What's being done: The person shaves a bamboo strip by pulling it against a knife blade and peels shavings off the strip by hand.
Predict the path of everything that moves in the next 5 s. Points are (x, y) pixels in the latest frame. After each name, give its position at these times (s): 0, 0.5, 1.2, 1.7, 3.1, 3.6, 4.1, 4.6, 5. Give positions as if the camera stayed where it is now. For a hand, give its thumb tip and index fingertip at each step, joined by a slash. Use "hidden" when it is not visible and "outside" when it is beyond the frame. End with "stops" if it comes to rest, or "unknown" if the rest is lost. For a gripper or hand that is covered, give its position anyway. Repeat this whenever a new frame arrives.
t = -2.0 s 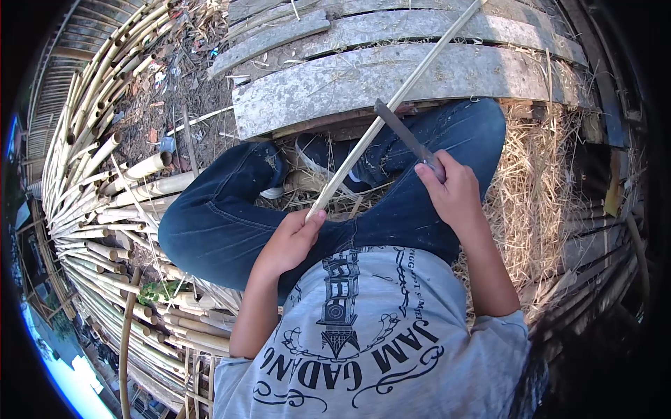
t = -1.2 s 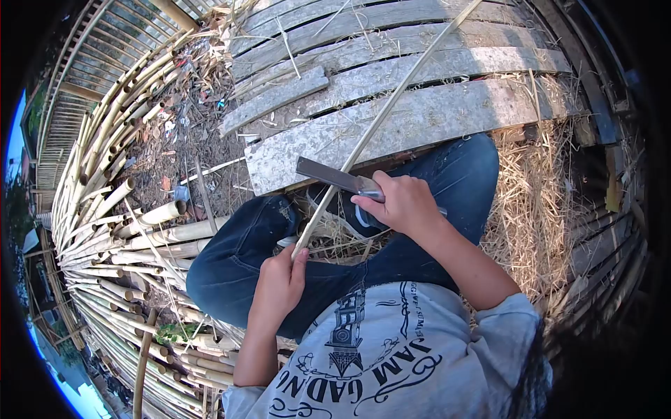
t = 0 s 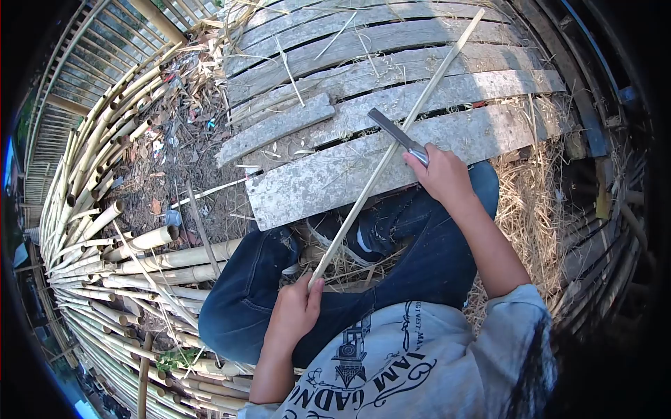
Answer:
long thin bamboo strip: (384, 161) (374, 180) (382, 178) (373, 187) (354, 197) (357, 200) (360, 201) (370, 190) (378, 184)
knife with steel handle: (414, 149) (401, 173) (422, 171) (394, 209) (409, 167) (413, 161) (404, 169) (423, 134) (433, 119)
left hand: (321, 281)/(317, 286) (305, 303)/(302, 314) (306, 329)/(308, 334) (300, 345)/(300, 350) (291, 360)/(288, 363) stops
right hand: (406, 156)/(428, 161) (392, 190)/(418, 185) (412, 186)/(436, 179) (393, 218)/(414, 199) (411, 167)/(430, 164) (407, 172)/(428, 169) (401, 179)/(425, 170) (418, 141)/(439, 144) (426, 125)/(447, 128)

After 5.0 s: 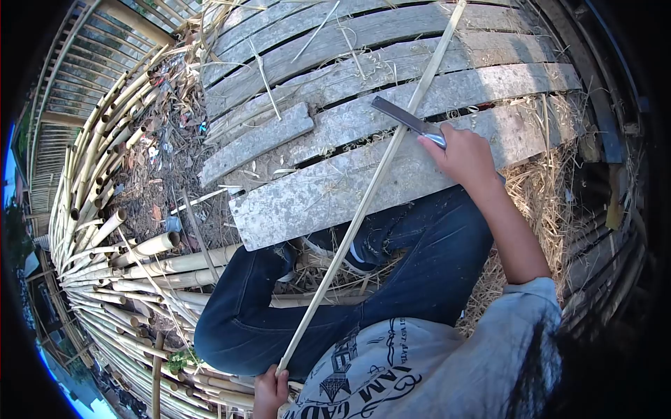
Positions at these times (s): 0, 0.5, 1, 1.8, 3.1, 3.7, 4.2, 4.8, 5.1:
long thin bamboo strip: (369, 196) (365, 195) (365, 187) (344, 193) (365, 214) (356, 223) (366, 237) (366, 236) (360, 233)
knife with steel handle: (428, 131) (405, 164) (455, 98) (384, 213) (415, 156) (385, 200) (382, 211) (429, 163) (422, 164)
right hand: (418, 139)/(445, 140) (407, 166)/(434, 155) (440, 111)/(460, 115) (385, 211)/(389, 238) (414, 151)/(414, 166) (383, 199)/(387, 209) (378, 211)/(385, 220) (427, 162)/(428, 176) (419, 169)/(419, 182)

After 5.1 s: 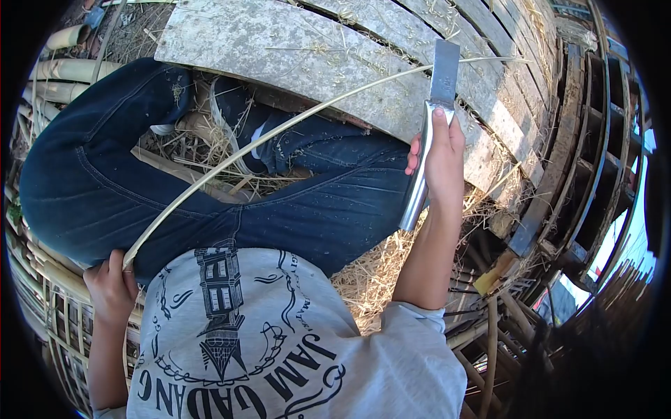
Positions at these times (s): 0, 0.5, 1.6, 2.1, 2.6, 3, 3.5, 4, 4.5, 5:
long thin bamboo strip: (294, 122) (284, 111) (255, 138) (246, 135) (236, 142) (232, 146) (222, 158) (218, 153) (201, 151) (177, 184)
knife with steel handle: (439, 109) (400, 116) (366, 124) (339, 141) (370, 136) (353, 141) (386, 123) (363, 132) (331, 131) (332, 148)
right hand: (435, 109)/(417, 119) (398, 115)/(387, 125) (367, 123)/(353, 135) (324, 143)/(324, 151) (359, 137)/(356, 142) (351, 142)/(340, 148) (377, 121)/(366, 126) (363, 135)/(354, 141) (318, 135)/(319, 141) (307, 161)/(320, 155)

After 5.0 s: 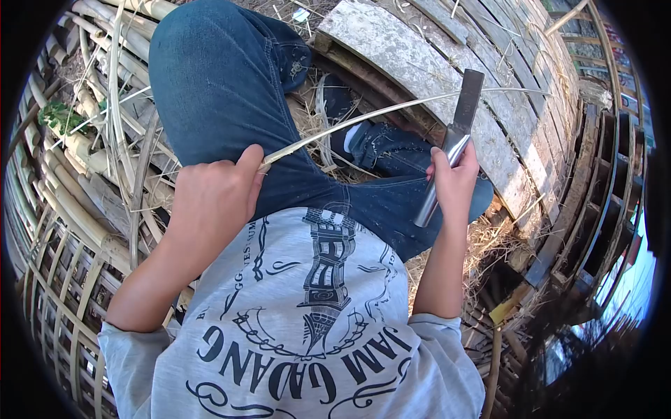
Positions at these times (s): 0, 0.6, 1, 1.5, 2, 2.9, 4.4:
long thin bamboo strip: (380, 112) (399, 134) (385, 109) (398, 118) (390, 109) (390, 112) (392, 118)
knife with steel handle: (456, 138) (460, 134) (386, 148) (432, 142) (420, 138) (403, 134) (485, 132)
left hand: (256, 169)/(246, 168) (257, 181)/(250, 179) (264, 170)/(250, 171) (275, 175)/(262, 177) (279, 170)/(263, 172) (283, 168)/(270, 171) (273, 176)/(263, 176)
right hand: (438, 143)/(444, 143) (453, 156)/(463, 153) (386, 163)/(396, 153) (430, 159)/(437, 153) (423, 150)/(434, 138) (404, 155)/(416, 150) (473, 149)/(483, 145)

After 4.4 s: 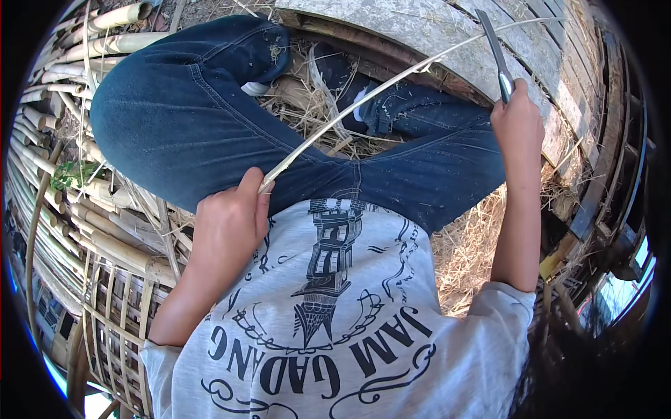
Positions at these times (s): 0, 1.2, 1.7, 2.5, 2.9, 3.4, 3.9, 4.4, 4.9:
long thin bamboo strip: (383, 86) (391, 82) (418, 67) (432, 52) (422, 51) (412, 28) (403, 20) (414, 11) (448, 33)
knife with steel handle: (504, 76) (427, 94) (471, 69) (511, 59) (495, 48) (513, 31) (529, 20) (502, 36) (568, 39)
left hand: (263, 188)/(253, 191) (271, 187)/(260, 197) (276, 184)/(263, 193) (271, 186)/(259, 198) (265, 193)/(252, 206) (260, 200)/(250, 212) (254, 207)/(244, 204) (264, 201)/(252, 199) (265, 187)/(251, 174)
right hand: (494, 99)/(505, 93) (443, 109)/(452, 99) (479, 96)/(486, 90) (509, 77)/(515, 71) (513, 65)/(515, 62) (534, 46)/(536, 42) (544, 41)/(546, 36) (526, 38)/(529, 35) (566, 47)/(569, 46)

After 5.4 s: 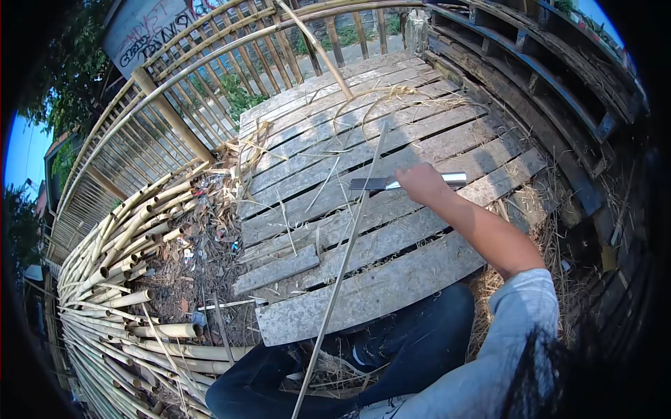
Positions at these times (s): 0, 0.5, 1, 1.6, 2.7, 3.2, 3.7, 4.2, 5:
long thin bamboo strip: (341, 274) (341, 289) (384, 271) (355, 287) (354, 290) (371, 288) (354, 316) (272, 337) (302, 351)
knife with steel handle: (393, 183) (367, 270) (432, 145) (484, 136) (389, 219) (398, 154) (392, 219) (347, 368) (342, 322)
left hand: (298, 400)/(296, 397) (296, 399)/(294, 396) (294, 392)/(292, 391) (296, 391)/(295, 390) (297, 406)/(297, 412) (300, 411)/(300, 417) outside outside outside
right hand: (409, 181)/(407, 176) (380, 261)/(378, 256) (440, 149)/(442, 145) (488, 147)/(489, 140) (401, 214)/(394, 204) (408, 153)/(408, 147) (384, 238)/(393, 235) (343, 382)/(354, 377) (315, 322)/(315, 320)

